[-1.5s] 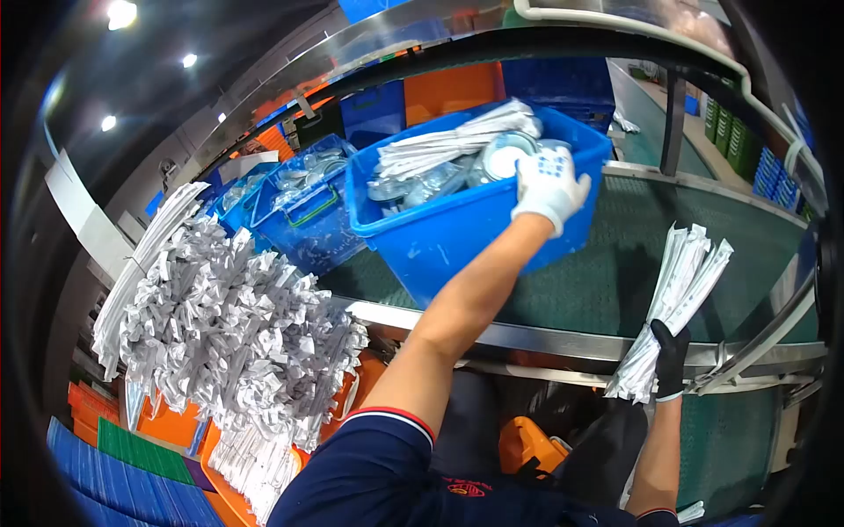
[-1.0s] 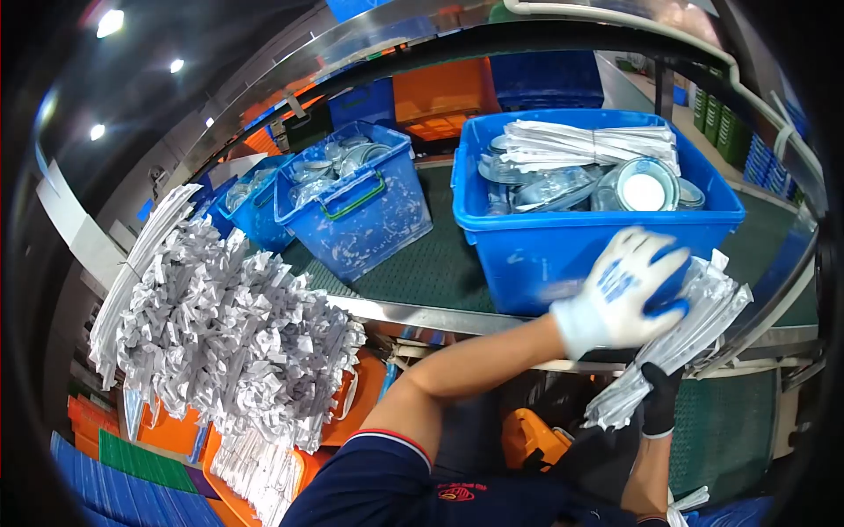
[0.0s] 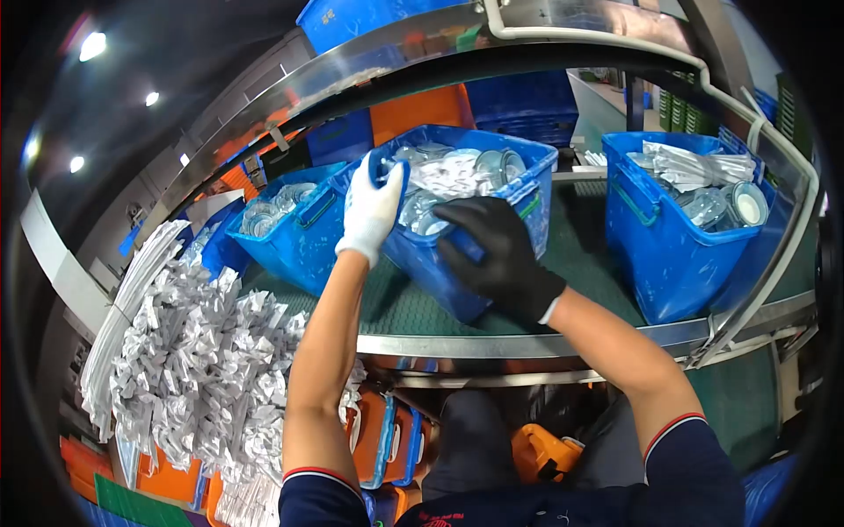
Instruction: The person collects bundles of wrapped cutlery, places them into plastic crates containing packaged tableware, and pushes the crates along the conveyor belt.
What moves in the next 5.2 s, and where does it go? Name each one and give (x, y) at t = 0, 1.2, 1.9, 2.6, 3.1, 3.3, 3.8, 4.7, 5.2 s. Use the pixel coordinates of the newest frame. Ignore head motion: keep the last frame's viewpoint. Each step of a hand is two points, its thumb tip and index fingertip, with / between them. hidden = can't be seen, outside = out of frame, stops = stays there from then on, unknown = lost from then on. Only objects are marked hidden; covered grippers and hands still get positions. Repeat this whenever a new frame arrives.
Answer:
scuffed blue crate with green handles: (455, 217) (368, 194) (264, 134) (264, 134) (264, 134) (264, 134) (264, 134) hidden hidden
light blue crate of tableware: (297, 231) (255, 214) (282, 211) (277, 198) (204, 220) (203, 207) (205, 199) stops
blue crate with green handles: (218, 244) (218, 244) (218, 244) (218, 244) (218, 244) (218, 244) (222, 224) (237, 216) (234, 197)
bundle of wrapped cutlery: hidden hidden hidden (360, 468) (316, 498) (253, 477) (90, 214) hidden hidden
left hand: (401, 166)/(380, 155) (264, 213)/(253, 199) (224, 207)/(223, 196) (209, 217)/(212, 208) (151, 263)/(144, 246) (153, 254)/(143, 233) (149, 258)/(142, 242) (150, 252)/(145, 238) (129, 258)/(131, 247)
right hand: (448, 246)/(441, 212) (301, 190)/(317, 177) (275, 286)/(271, 281) (367, 499)/(379, 475) (311, 514)/(323, 500) (248, 498)/(249, 506) (96, 223)/(90, 204) (219, 391)/(227, 382) (233, 431)/(238, 417)

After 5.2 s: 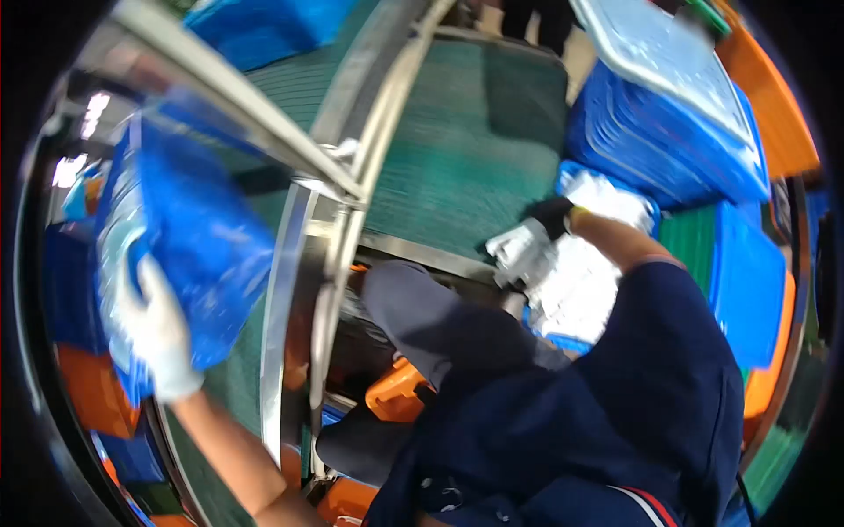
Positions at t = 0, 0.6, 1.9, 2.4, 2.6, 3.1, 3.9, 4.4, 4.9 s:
blue crate with green handles: (185, 244) (190, 177) (243, 124) (283, 94) (293, 67) (280, 42) (293, 32) (303, 52) (303, 52)
bundle of wrapped cutlery: (527, 244) (534, 208) (465, 271) (496, 258) (540, 220) outside (263, 6) stops
single wrapped cutlery packet: hidden hidden hidden hidden hidden hidden (419, 55) (419, 55) (522, 97)
left hand: (145, 257)/(131, 240) (144, 250)/(137, 239) (163, 141)/(169, 135) (178, 97)/(184, 100) (180, 102)/(183, 99) (199, 118)/(192, 107) (213, 90)/(225, 80) (160, 132)/(174, 124) (162, 92)/(187, 80)
right hand: (544, 240)/(521, 224) (553, 233)/(557, 215) (469, 301)/(489, 254) (494, 285)/(508, 259) (526, 220)/(533, 208) unknown

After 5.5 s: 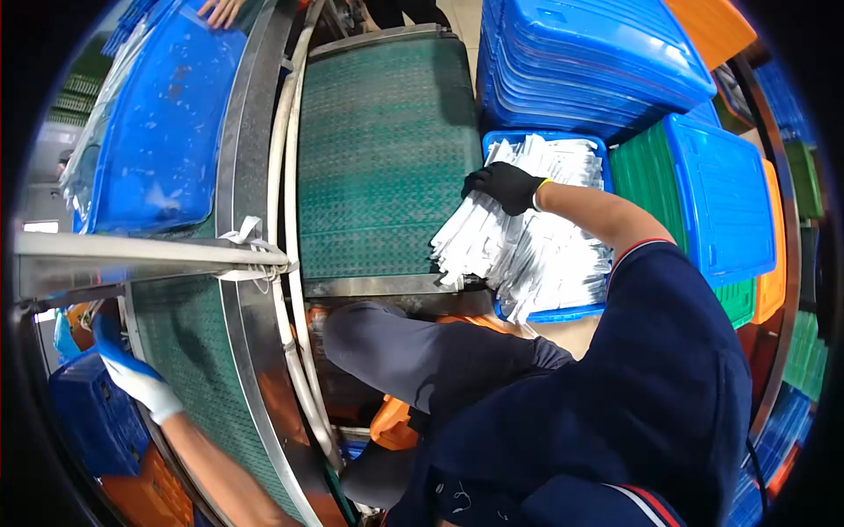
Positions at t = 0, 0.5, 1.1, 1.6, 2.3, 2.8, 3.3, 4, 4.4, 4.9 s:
bundle of wrapped cutlery: (475, 231) (459, 358) outside (270, 349) (314, 481) (305, 481) (296, 468) (285, 485) (294, 513) outside
bundle of wrapped cutlery: hidden hidden hidden hidden hidden (498, 227) (492, 215) (448, 270) (152, 309) (178, 363)
left hand: (101, 338)/(99, 318) (275, 468)/(257, 464) (303, 480)/(293, 456) (376, 412)/(302, 385) (327, 490)/(332, 482) (311, 488)/(309, 472) (300, 475)/(306, 461) (303, 482)/(301, 474) (322, 502)/(316, 498) (331, 500)/(322, 498)
right hand: (502, 200)/(468, 190) (509, 212)/(473, 205) (518, 211)/(514, 210) (303, 426)/(291, 396) (355, 347)/(359, 326) (509, 199)/(488, 183) (514, 206)/(494, 193) (473, 285)/(474, 267) (203, 344)/(170, 316) (189, 379)/(179, 361)

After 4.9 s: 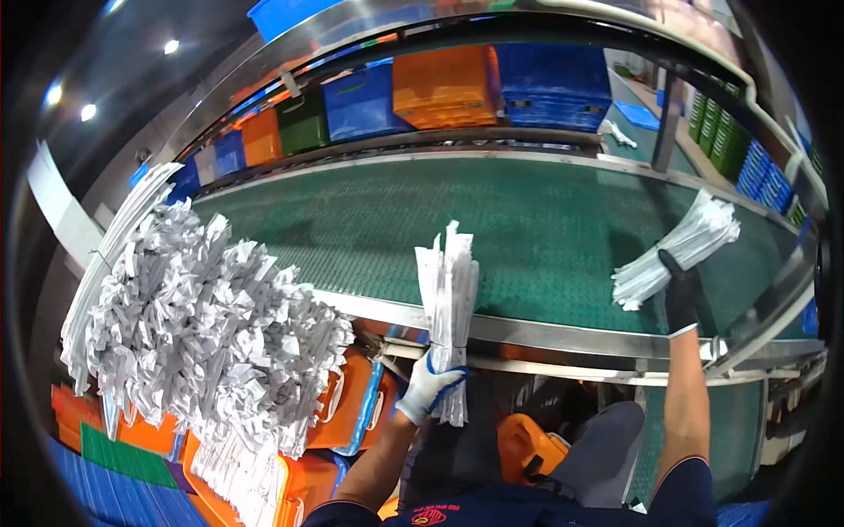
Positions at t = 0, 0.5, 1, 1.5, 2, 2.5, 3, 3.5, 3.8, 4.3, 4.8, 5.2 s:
bundle of wrapped cutlery: (677, 250) (658, 301) (652, 305) (644, 303) (646, 304) (650, 306) (653, 309) (653, 310) (657, 310) stops
right hand: (663, 260)/(670, 244) (674, 295)/(663, 291) (666, 297)/(653, 287) (658, 293)/(646, 290) (660, 294)/(645, 290) (664, 296)/(650, 290) (665, 297)/(650, 292) (670, 293)/(653, 289) (673, 296)/(660, 289) (679, 291)/(662, 287) (676, 299)/(660, 289) (679, 291)/(663, 288)

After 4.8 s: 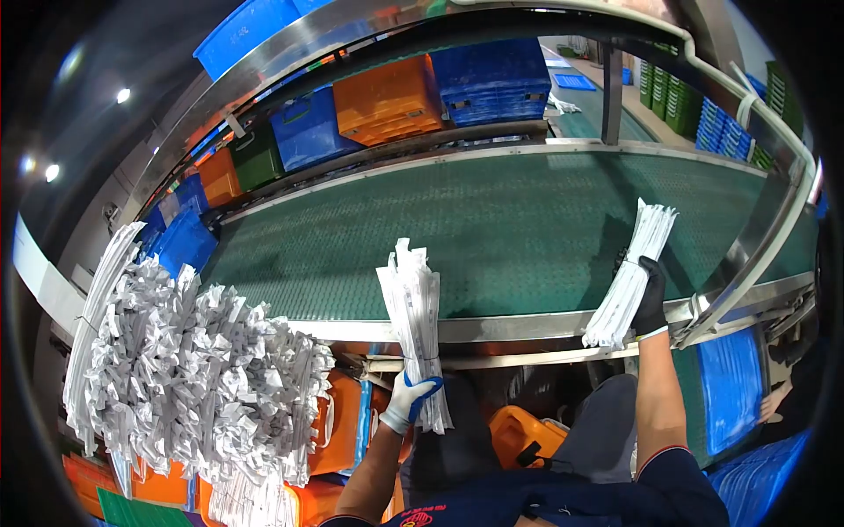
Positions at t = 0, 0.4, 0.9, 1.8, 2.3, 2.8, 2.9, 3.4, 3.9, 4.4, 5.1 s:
orange crate of tableware: hidden (383, 103) (383, 103) (383, 103) (550, 181) (624, 176) (629, 175) (595, 145) hidden hidden hidden
blue crate with green handles: (185, 244) (185, 244) (185, 244) (185, 244) (185, 244) (185, 244) (185, 244) (185, 244) (185, 244) (219, 244) (228, 250)
bundle of wrapped cutlery: (415, 333) (416, 335) (417, 337) (428, 126) (566, 125) (653, 122) stops
bundle of wrapped cutlery: (632, 274) (633, 274) (632, 274) (631, 275) (634, 294) (614, 354) (609, 355) (618, 315) (567, 330) (338, 164) (378, 145)
left hand: (435, 382)/(435, 365) (435, 383)/(434, 366) (438, 387)/(433, 369) (443, 99)/(420, 115) (584, 144)/(560, 111) (543, 82)/(527, 87) (534, 90)/(519, 98) (540, 105)/(530, 107) (407, 243)/(393, 198) (327, 288)/(322, 254) (258, 331)/(253, 298)
right hand: (645, 260)/(627, 252) (647, 252)/(629, 251) (647, 253)/(630, 251) (653, 255)/(636, 256) (629, 306)/(628, 288) (611, 360)/(616, 339) (610, 352)/(613, 333) (632, 275)/(616, 274) (538, 345)/(539, 306) (287, 158)/(270, 140) (352, 199)/(368, 176)

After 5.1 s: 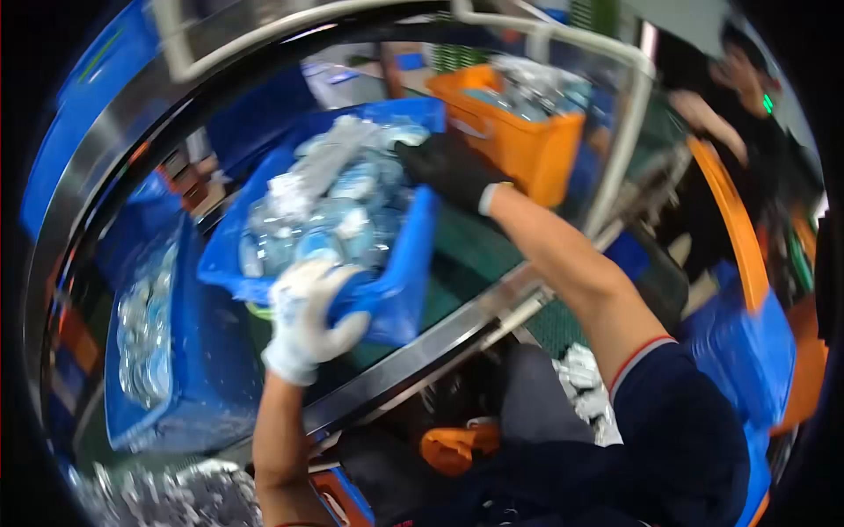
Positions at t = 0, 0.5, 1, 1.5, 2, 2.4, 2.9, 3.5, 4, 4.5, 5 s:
blue crate with green handles: (330, 217) (508, 273) (508, 273) (508, 273) (508, 273) (508, 273) (508, 273) hidden hidden hidden hidden
scuffed pale blue crate: (171, 343) (171, 343) (224, 370) (236, 361) (230, 312) (254, 283) (328, 272) (376, 202) (376, 202) (376, 202) hidden
blue crate of white dishes: hidden hidden hidden hidden hidden hidden hidden hidden (132, 508) (151, 411) (154, 392)
bundle of wrapped cutlery: hidden (658, 385) (600, 400) (590, 422) (631, 453) outside (225, 287) (225, 287) (225, 287) hidden hidden
left hand: (358, 311)/(354, 270) (261, 398)/(214, 377) (274, 438)/(237, 417) (337, 442)/(285, 408) outside outside outside unknown
right hand: (398, 168)/(400, 152) (512, 323)/(530, 298) (629, 402)/(614, 380) (622, 429)/(609, 402) (616, 510)/(621, 475) outside outside outside outside unknown

